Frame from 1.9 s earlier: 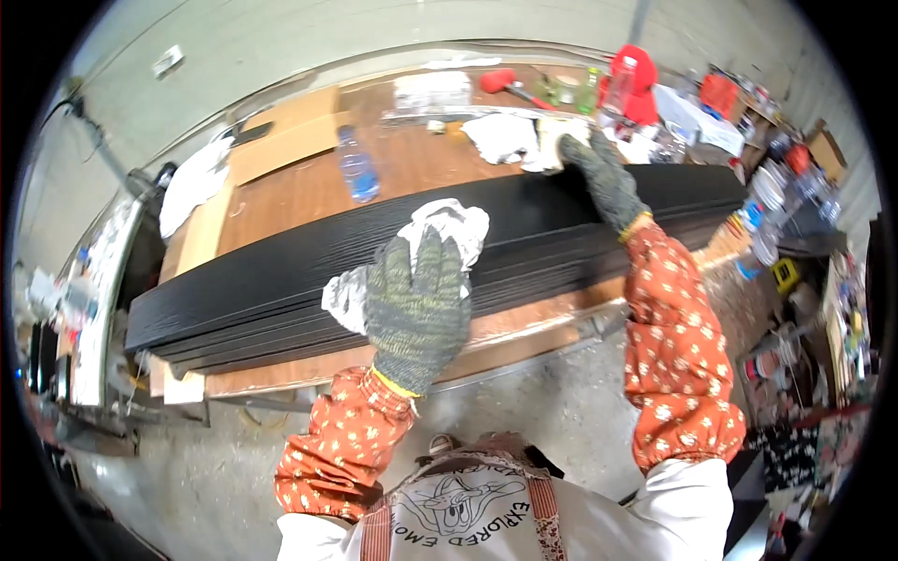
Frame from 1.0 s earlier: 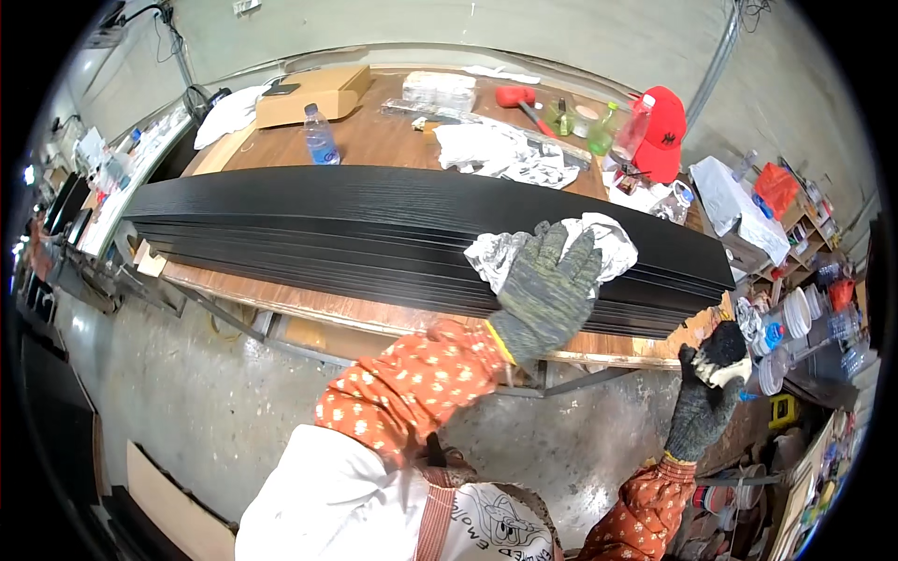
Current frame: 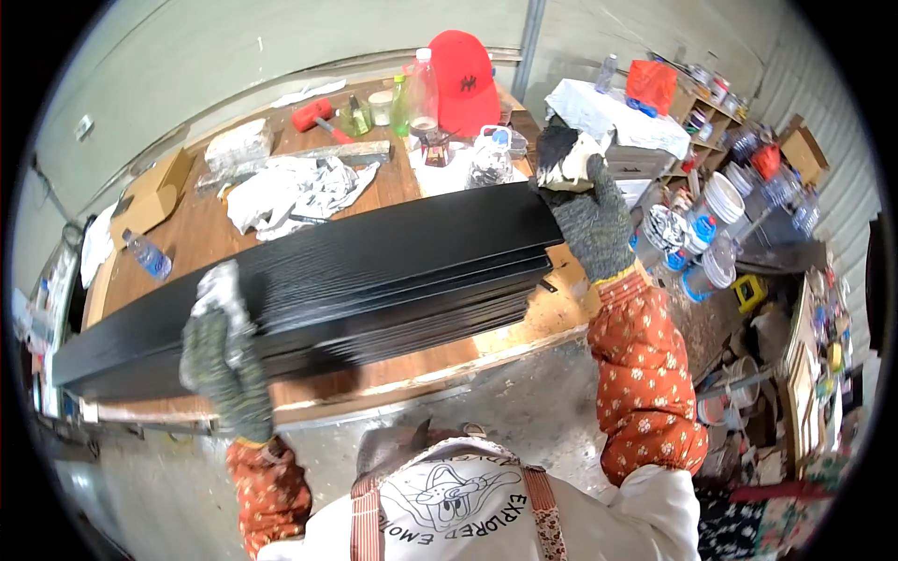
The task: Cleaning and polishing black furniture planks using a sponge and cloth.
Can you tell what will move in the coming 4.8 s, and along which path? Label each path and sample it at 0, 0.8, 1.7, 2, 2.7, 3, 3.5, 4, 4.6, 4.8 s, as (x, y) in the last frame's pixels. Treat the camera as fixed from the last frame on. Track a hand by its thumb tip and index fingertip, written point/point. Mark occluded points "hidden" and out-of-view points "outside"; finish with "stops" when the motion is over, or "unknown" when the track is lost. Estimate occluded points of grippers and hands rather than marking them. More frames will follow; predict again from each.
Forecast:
stained white cloth: (219, 296) (217, 194) (152, 305) (168, 294) (144, 286) (131, 278) (121, 288) (107, 319) (102, 335) (104, 343)
yellow sponge with blackened side: (567, 158) (633, 182) (375, 278) (624, 233) (608, 230) (559, 213) (184, 267) (646, 143) (423, 210) (258, 278)
long black wood-grain plank: (288, 269) (288, 269) (275, 272) (305, 257) (303, 267) (298, 262) (237, 277) (310, 254) (220, 282) (226, 273)
left hand: (234, 338)/(220, 314) (212, 216)/(211, 191) (163, 373)/(160, 279) (173, 370)/(173, 268) (149, 321)/(147, 252) (140, 316)/(133, 258) (132, 321)/(103, 273) (125, 331)/(99, 290) (123, 351)/(89, 316) (119, 354)/(90, 331)
right hand: (600, 157)/(570, 139) (640, 214)/(653, 186) (383, 310)/(386, 233) (596, 252)/(643, 200) (593, 247)/(640, 214) (525, 240)/(608, 192) (210, 271)/(184, 190) (631, 157)/(674, 127) (417, 246)/(442, 172) (272, 303)/(249, 255)

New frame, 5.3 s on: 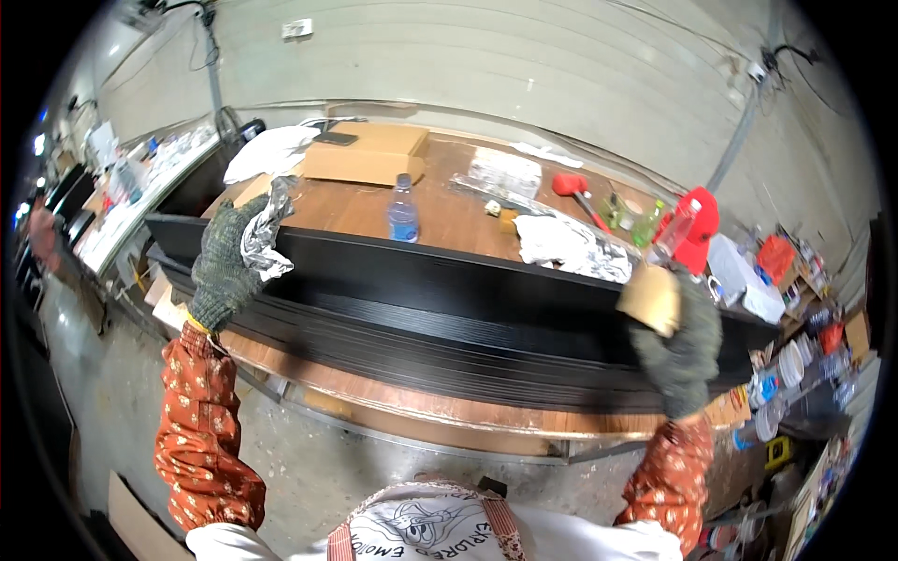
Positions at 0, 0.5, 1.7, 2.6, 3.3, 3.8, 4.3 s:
stained white cloth: (265, 236) (217, 242) (179, 257) (187, 256) (182, 244) (157, 246) (144, 229)
yellow sponge with blackened side: (650, 299) (606, 314) (545, 324) (178, 269) (248, 214) (277, 219) (343, 236)
long black wood-grain plank: (442, 280) (416, 290) (346, 314) (240, 297) (343, 314) (385, 300) (311, 298)
left hand: (279, 262)/(266, 204) (235, 270)/(217, 216) (190, 281)/(175, 239) (201, 256)/(199, 230) (194, 261)/(192, 248) (163, 262)/(171, 234) (158, 246)/(160, 221)
right hand: (637, 326)/(673, 275) (596, 337)/(641, 296) (528, 340)/(583, 302) (184, 293)/(169, 241) (220, 238)/(287, 190) (274, 243)/(291, 201) (327, 243)/(360, 213)

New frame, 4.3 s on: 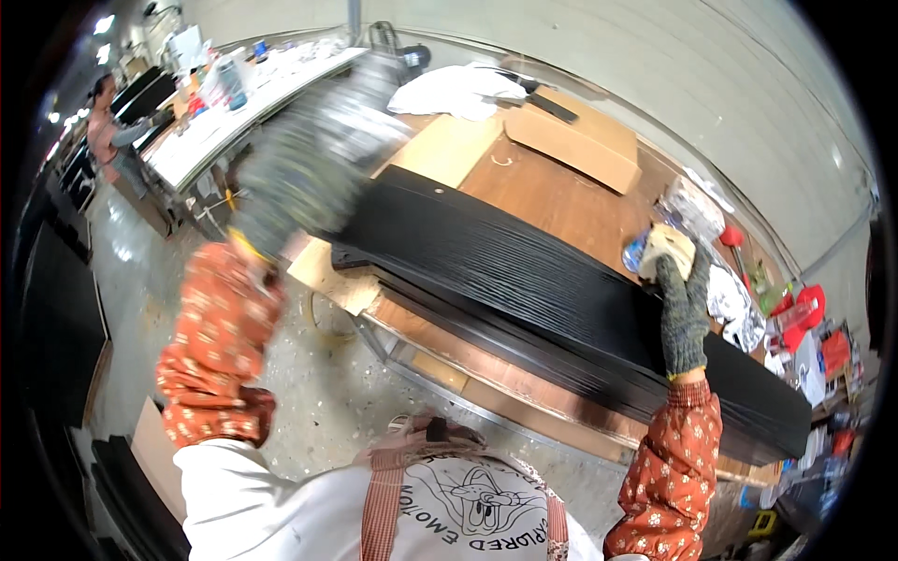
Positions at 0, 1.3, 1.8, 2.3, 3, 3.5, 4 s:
stained white cloth: (358, 119) (303, 158) (428, 246) (445, 249) (435, 174) (448, 179) (518, 197)
yellow sponge with blackened side: (666, 252) (681, 248) (680, 242) (676, 241) (681, 247) (685, 248) (736, 296)
long black wood-grain plank: (596, 297) (585, 279) (593, 292) (580, 290) (595, 307) (619, 320) (720, 351)
left hand: (389, 158)/(399, 117) (333, 168)/(337, 143) (400, 274)/(398, 225) (418, 284)/(418, 232) (431, 195)/(443, 164) (423, 198)/(442, 162) (538, 205)/(540, 175)
right hand: (662, 258)/(680, 234) (688, 252)/(693, 235) (691, 256)/(686, 242) (682, 252)/(685, 234) (685, 253)/(693, 234) (682, 255)/(699, 239) (720, 323)/(756, 289)

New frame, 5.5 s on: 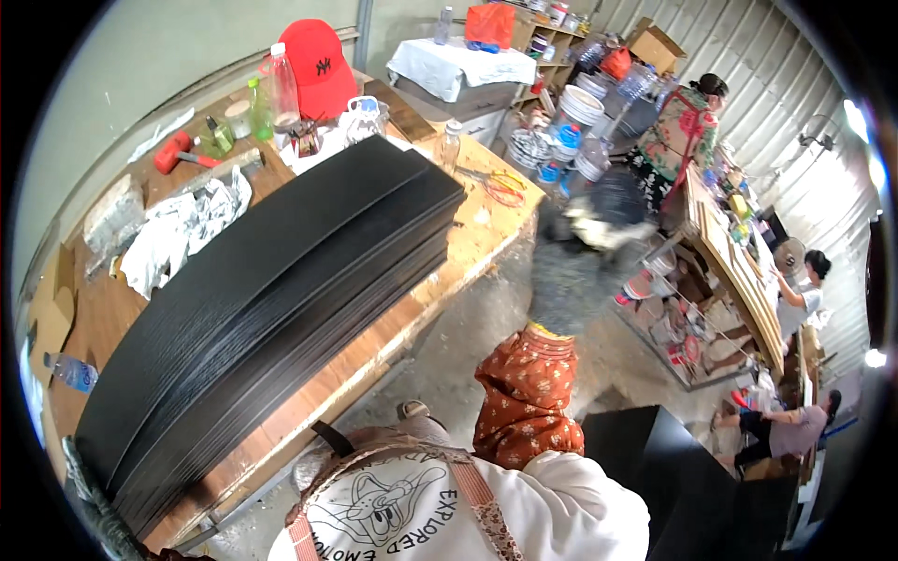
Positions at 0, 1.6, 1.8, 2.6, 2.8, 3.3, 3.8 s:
stained white cloth: (79, 477) (317, 146) (419, 207) (506, 333) (506, 311) (495, 302) (508, 298)
yellow sponge with blackened side: (612, 210) hidden hidden hidden hidden (360, 175) (360, 175)
left hand: (82, 474)/(69, 449) (181, 112)/(274, 80) (356, 240)/(369, 170) (451, 340)/(469, 327) (465, 317)/(474, 303) (455, 312)/(460, 278) (500, 327)/(489, 272)
right hand: (634, 245)/(618, 197) (399, 223)/(386, 121) (470, 213)/(454, 169) (544, 315)/(537, 306) (574, 297)/(568, 297) (521, 279)/(513, 269) (523, 282)/(518, 271)

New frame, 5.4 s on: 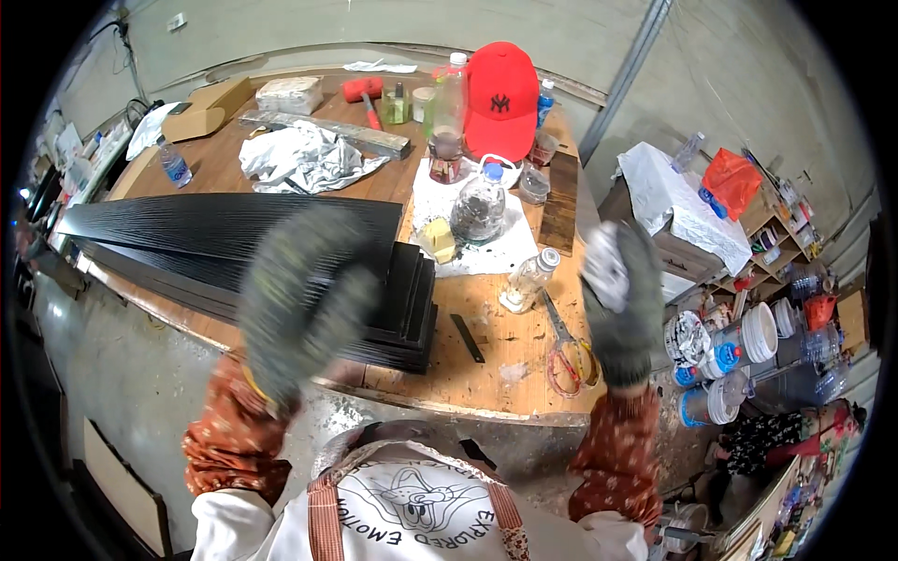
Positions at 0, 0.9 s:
stained white cloth: (606, 266) (647, 337)
left hand: (370, 283)/(358, 230) (511, 364)/(552, 326)
right hand: (589, 278)/(603, 241) (626, 336)/(634, 308)

